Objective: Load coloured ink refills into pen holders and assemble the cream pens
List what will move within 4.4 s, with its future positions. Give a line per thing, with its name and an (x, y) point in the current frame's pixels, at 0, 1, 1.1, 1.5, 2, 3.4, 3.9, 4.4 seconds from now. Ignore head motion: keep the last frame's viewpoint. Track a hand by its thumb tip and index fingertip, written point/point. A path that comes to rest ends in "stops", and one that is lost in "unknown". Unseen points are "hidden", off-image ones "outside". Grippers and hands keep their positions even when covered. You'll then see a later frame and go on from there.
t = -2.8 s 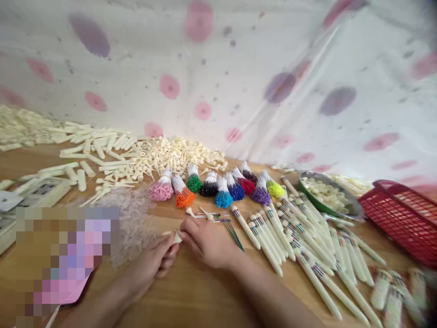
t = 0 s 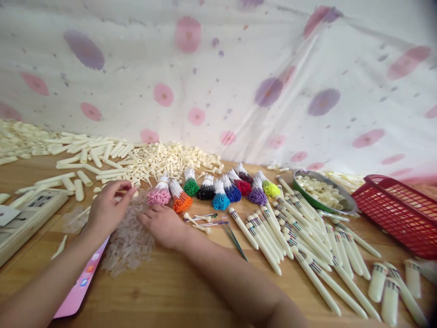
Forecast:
cream pen plunger: (134, 193) (183, 229) (183, 231) (186, 232) (185, 233) (185, 230) (187, 237) (206, 246)
left hand: (135, 190)/(133, 187) (176, 234)/(177, 228) (178, 231)/(179, 230) (185, 231)/(178, 236) (185, 232)/(176, 237) (183, 230)/(177, 236) (187, 231)/(178, 256) unknown
right hand: (147, 224)/(142, 223) (192, 223)/(194, 229) (193, 225)/(195, 231) (194, 224)/(197, 235) (193, 227)/(193, 235) (194, 224)/(195, 237) (193, 230)/(195, 241) (210, 221)/(212, 231)

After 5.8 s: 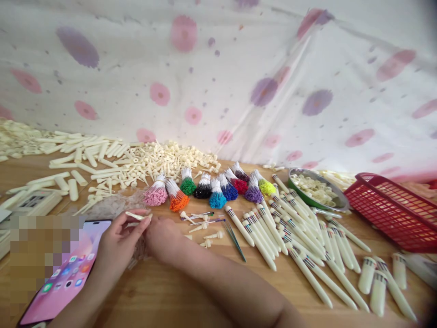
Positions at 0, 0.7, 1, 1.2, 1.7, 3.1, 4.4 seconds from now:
cream pen plunger: (137, 217) (173, 231) (173, 232) (173, 232) (174, 233) (170, 234) (180, 228)
left hand: (153, 219)/(146, 214) (170, 234)/(171, 232) (171, 233)/(172, 230) (172, 232)/(171, 231) (177, 231)/(172, 234) (174, 231)/(168, 235) (176, 224)/(175, 243)
right hand: (148, 237)/(145, 232) (182, 228)/(181, 232) (183, 228)/(183, 235) (182, 227)/(184, 234) (182, 227)/(183, 233) (178, 233)/(179, 235) (187, 225)/(189, 235)

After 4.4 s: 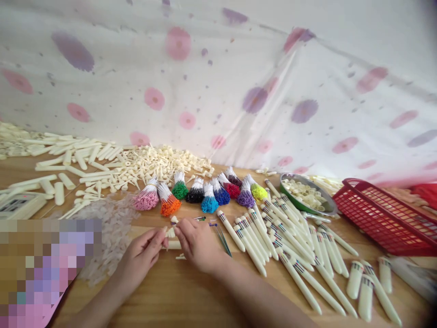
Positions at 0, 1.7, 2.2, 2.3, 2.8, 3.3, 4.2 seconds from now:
cream pen barrel: (173, 244) hidden hidden hidden (156, 245) (162, 245) (175, 260)
handful of cream slotted refill holders: hidden hidden (179, 152) (179, 153) (183, 180) (180, 211) (188, 217)
right hand: (176, 230)/(178, 241) (180, 160)/(185, 152) (174, 160)/(175, 155) (175, 160)/(176, 155) (187, 187)/(176, 175) (192, 226)/(176, 216) (204, 241)/(202, 235)

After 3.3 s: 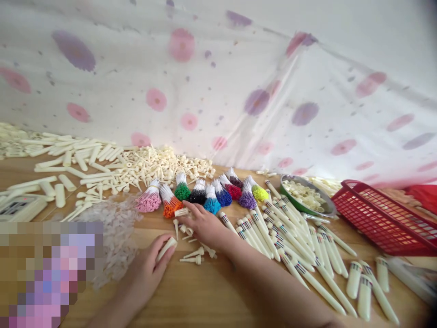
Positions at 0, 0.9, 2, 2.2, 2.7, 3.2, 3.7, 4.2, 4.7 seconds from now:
cream pen barrel: (166, 248) (179, 262) (185, 266) (186, 265) (189, 268) (193, 280) (188, 272) (192, 268) (191, 267)
handful of cream slotted refill holders: (182, 213) (192, 219) stops
cream slotted refill holder: hidden (209, 240) (202, 252) (202, 253) (201, 260) (203, 267) (202, 260) (203, 256) (204, 254)
left hand: (171, 246)/(173, 239) (185, 262)/(188, 248) (189, 268)/(196, 257) (188, 266)/(194, 260) (190, 268)/(194, 280) (196, 272)/(196, 296) (193, 257)/(193, 285) (194, 260)/(194, 281) (194, 253)/(191, 280)
right hand: (194, 228)/(178, 218) (208, 243)/(205, 238) (198, 253)/(213, 259) (204, 257)/(199, 245) (199, 259)/(197, 259) (199, 252)/(205, 269) (203, 245)/(205, 257) (203, 242)/(204, 253) (203, 239)/(205, 250)

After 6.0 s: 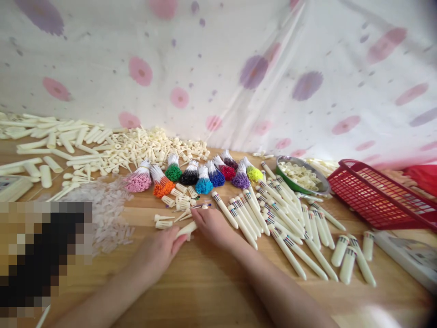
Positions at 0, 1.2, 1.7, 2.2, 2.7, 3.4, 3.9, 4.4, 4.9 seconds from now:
cream pen barrel: (184, 231) (186, 240) (179, 241) (161, 227) (128, 205) (128, 210) (131, 209) (129, 209) (153, 215)
cream slotted refill holder: (193, 225) (193, 233) (186, 234) (158, 212) (131, 192) (117, 188) (121, 187) (117, 186) (165, 204)
pink ink refill: hidden hidden hidden hidden hidden hidden hidden (132, 186) (188, 181)
left hand: (189, 233)/(179, 247) (195, 241)/(180, 258) (188, 244)/(184, 252) (167, 230)/(164, 234) (142, 204)/(136, 212) (127, 190)/(134, 187) (130, 189)/(136, 186) (128, 187)/(133, 189) (161, 216)/(160, 208)
right hand: (192, 211)/(197, 226) (189, 213)/(195, 231) (179, 222)/(188, 232) (157, 207)/(167, 215) (144, 181)/(152, 186) (136, 183)/(137, 183) (135, 184)/(138, 183) (132, 194)/(132, 191) (193, 177)/(192, 177)

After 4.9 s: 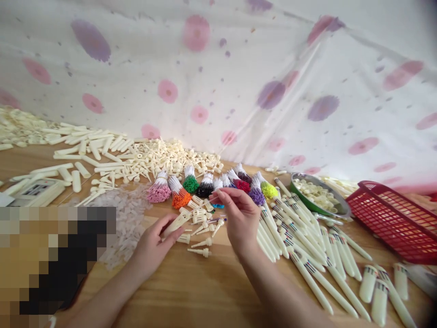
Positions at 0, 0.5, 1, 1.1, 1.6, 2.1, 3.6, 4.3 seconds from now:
cream pen barrel: (173, 226) (172, 229) (171, 230) (172, 230) (175, 231) (179, 242) (174, 257) (176, 253)
cream slotted refill holder: (185, 216) (185, 225) (184, 225) (184, 224) (184, 224) (188, 232) (190, 233) (192, 233)
pink ink refill: (215, 196) (209, 205) (198, 213) (198, 213) (192, 218) (192, 228) (193, 227) (198, 226)
left hand: (181, 228)/(179, 219) (181, 231)/(179, 224) (182, 231)/(178, 227) (182, 232)/(178, 227) (187, 232)/(184, 227) (191, 244)/(186, 244) (192, 248)/(191, 250) (194, 249)/(192, 249)
right hand: (220, 193)/(219, 192) (210, 208)/(208, 206) (201, 216)/(197, 215) (201, 217)/(197, 217) (193, 219)/(191, 220) (194, 229)/(194, 237) (194, 226)/(199, 234) (200, 217)/(204, 227)

